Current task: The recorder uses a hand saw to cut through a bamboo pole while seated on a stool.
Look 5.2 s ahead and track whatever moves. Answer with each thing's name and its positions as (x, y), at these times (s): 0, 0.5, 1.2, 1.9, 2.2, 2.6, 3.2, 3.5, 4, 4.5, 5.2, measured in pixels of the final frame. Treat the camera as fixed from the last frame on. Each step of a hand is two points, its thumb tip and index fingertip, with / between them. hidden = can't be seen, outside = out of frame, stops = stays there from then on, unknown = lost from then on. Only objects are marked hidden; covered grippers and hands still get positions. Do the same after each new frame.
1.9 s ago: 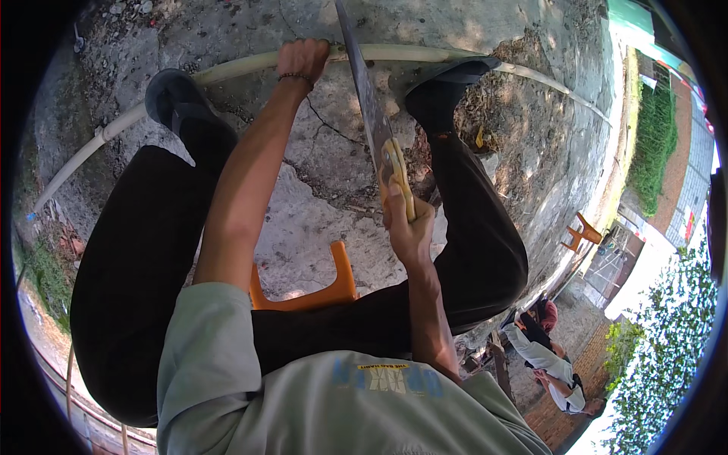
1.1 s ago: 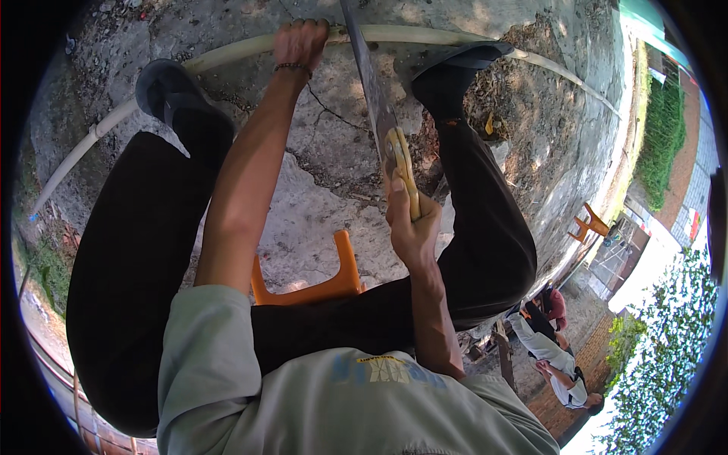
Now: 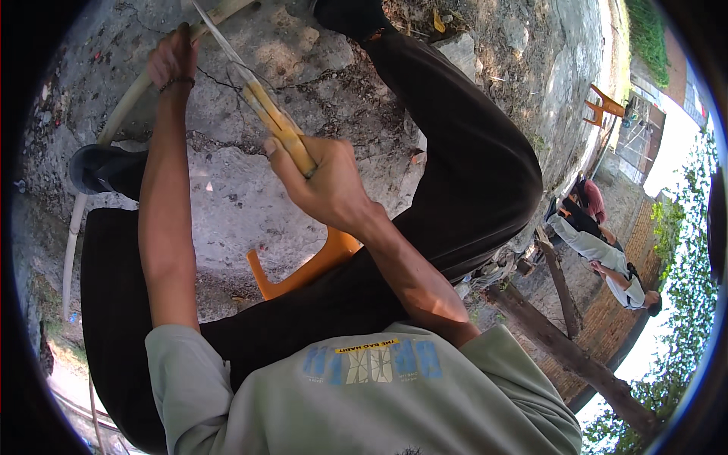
hand saw with yellow handle: (253, 89) (237, 96) (231, 120) (341, 48) (323, 68) (354, 47) (338, 40) (333, 41) (313, 51) (305, 48) (224, 53)
long bamboo pole: (199, 28) (191, 29) (193, 33) (214, 21) (213, 20) (210, 22) (211, 22) (208, 24) (202, 25) (205, 22) (208, 22)
left hand: (194, 31)/(186, 29) (186, 37)/(178, 38) (192, 33)/(183, 31) (211, 32)/(195, 35) (209, 35)/(194, 37) (204, 35)/(193, 28) (194, 35)/(190, 25) (198, 34)/(185, 28) (200, 41)/(185, 51) (200, 35)/(184, 32) (207, 34)/(190, 38)
right hand: (276, 149)/(293, 170) (260, 159)/(286, 184) (264, 195)/(290, 212) (404, 177)/(407, 188) (395, 205)/(396, 205) (400, 168)/(391, 181) (400, 166)/(387, 179) (395, 159)/(384, 176) (378, 165)/(370, 180) (351, 144)/(358, 147) (267, 107)/(288, 125)

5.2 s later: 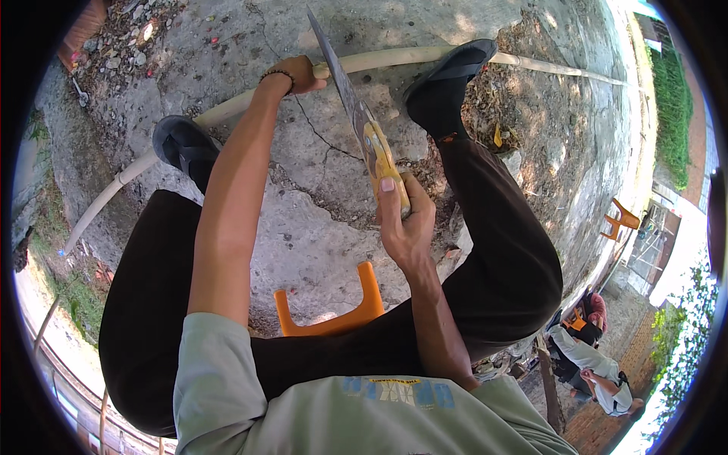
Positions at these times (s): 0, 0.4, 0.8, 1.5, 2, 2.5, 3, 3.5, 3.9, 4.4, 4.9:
hand saw with yellow handle: (359, 116) (365, 123) (369, 124) (361, 113) (360, 103) (346, 106) (350, 93) (358, 132) (348, 105) (360, 109) (360, 122)
right hand: (381, 177)/(386, 196) (391, 191)/(400, 210) (401, 194)/(402, 210) (397, 181)/(399, 200) (391, 170)/(396, 181) (372, 166)/(386, 132) (376, 152)/(383, 123) (389, 206)/(399, 169) (371, 164)/(380, 130) (390, 162)/(394, 132) (398, 195)/(402, 162)

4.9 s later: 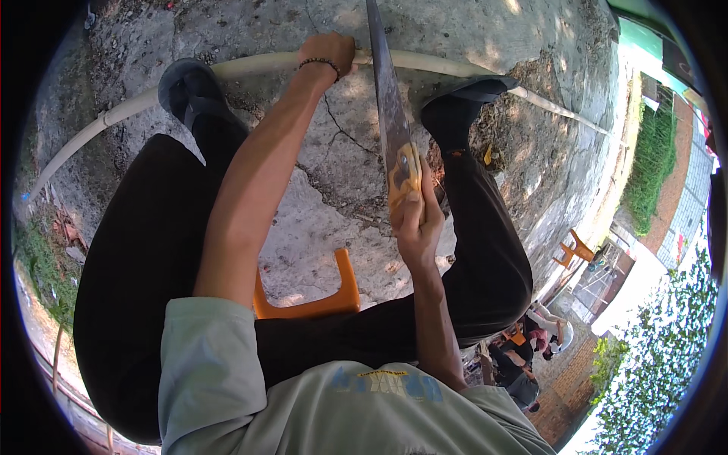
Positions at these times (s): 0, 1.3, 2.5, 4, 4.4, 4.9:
hand saw with yellow handle: (394, 119) (394, 136) (389, 90) (423, 109) (441, 108) (424, 102)
long bamboo pole: (363, 57) (354, 58) (353, 56) (345, 51) (344, 46) (342, 45)
left hand: (352, 67)/(340, 56) (342, 65)/(328, 56) (343, 67)/(328, 64) (340, 59)/(329, 43) (336, 56)/(319, 42) (334, 54)/(315, 42)
right hand: (416, 195)/(420, 166) (406, 181)/(413, 150) (406, 151)/(415, 121) (459, 145)/(436, 159) (459, 150)/(436, 168) (435, 148)/(413, 164)

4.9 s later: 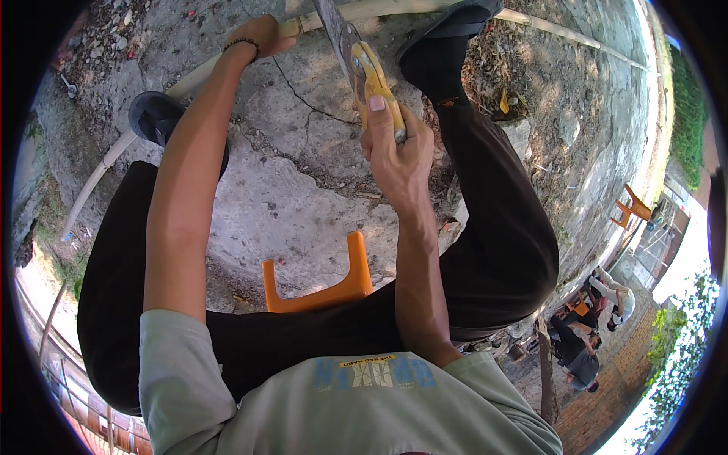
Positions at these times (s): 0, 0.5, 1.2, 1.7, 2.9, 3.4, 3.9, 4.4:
hand saw with yellow handle: (349, 48) (326, 73) (311, 38) (335, 107) (340, 130) (329, 65) (338, 128) (377, 18)
long bamboo pole: (296, 25) (297, 24) (310, 24) (303, 23) (310, 32) (320, 26) (311, 17) (307, 26)
left hand: (288, 37)/(268, 32) (294, 37)/(273, 34) (299, 34)/(287, 27) (278, 32)/(268, 38) (295, 40)/(279, 45) (310, 38)/(297, 38) (297, 32)/(280, 35) (295, 40)/(279, 37)
right hand: (375, 96)/(369, 124) (348, 136)/(349, 164) (348, 105)/(341, 125) (366, 146)/(355, 179) (356, 127)/(349, 166) (349, 125)/(350, 161) (372, 214)/(368, 240) (431, 78)/(411, 136)

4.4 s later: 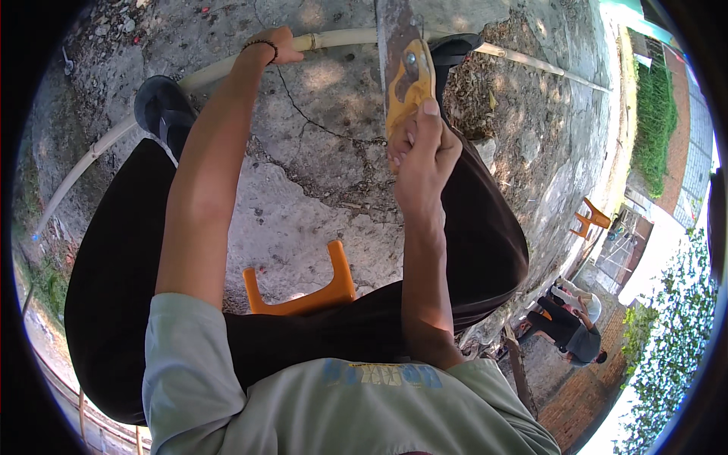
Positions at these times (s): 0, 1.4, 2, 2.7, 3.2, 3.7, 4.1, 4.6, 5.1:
hand saw with yellow handle: (403, 48) (336, 140) (431, 173) (434, 139) (420, 133) (416, 131) (412, 128) (384, 100) (343, 87)
long bamboo pole: (307, 42) (289, 42) (297, 43) (290, 39) (295, 39) (299, 42) (299, 43) (302, 45) (308, 48)
left hand: (295, 54)/(279, 49) (281, 52)/(264, 55) (288, 59)/(272, 52) (286, 49)/(270, 44) (290, 45)/(277, 41) (297, 43)/(289, 33) (296, 45)/(278, 41) (293, 50)/(277, 45) (292, 52)/(287, 49)
right hand: (438, 99)/(416, 142) (370, 194)/(361, 224) (484, 263)/(466, 270) (467, 202)/(446, 228) (457, 203)/(439, 228) (451, 201)/(433, 227) (434, 192)/(430, 191) (409, 159)/(416, 131) (360, 139)/(373, 112)

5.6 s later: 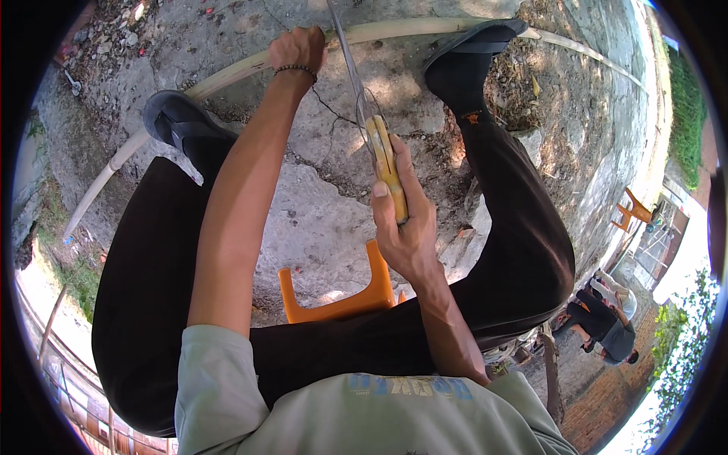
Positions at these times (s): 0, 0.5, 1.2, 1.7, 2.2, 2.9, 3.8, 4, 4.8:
hand saw with yellow handle: (365, 108) (375, 115) (368, 116) (357, 56) (385, 136) (363, 105) (364, 101) (373, 104) (372, 133)
long bamboo pole: (333, 39) (340, 34) (346, 39) (340, 37) (325, 41) (237, 67) (231, 70) (268, 57) (342, 43)
right hand: (380, 175)/(401, 129) (395, 187)/(413, 144) (395, 180)/(408, 132) (385, 136)/(395, 96) (386, 185)/(406, 138) (376, 155)/(397, 110) (383, 158)/(402, 113) (389, 153)/(403, 111) (388, 180)/(403, 134)

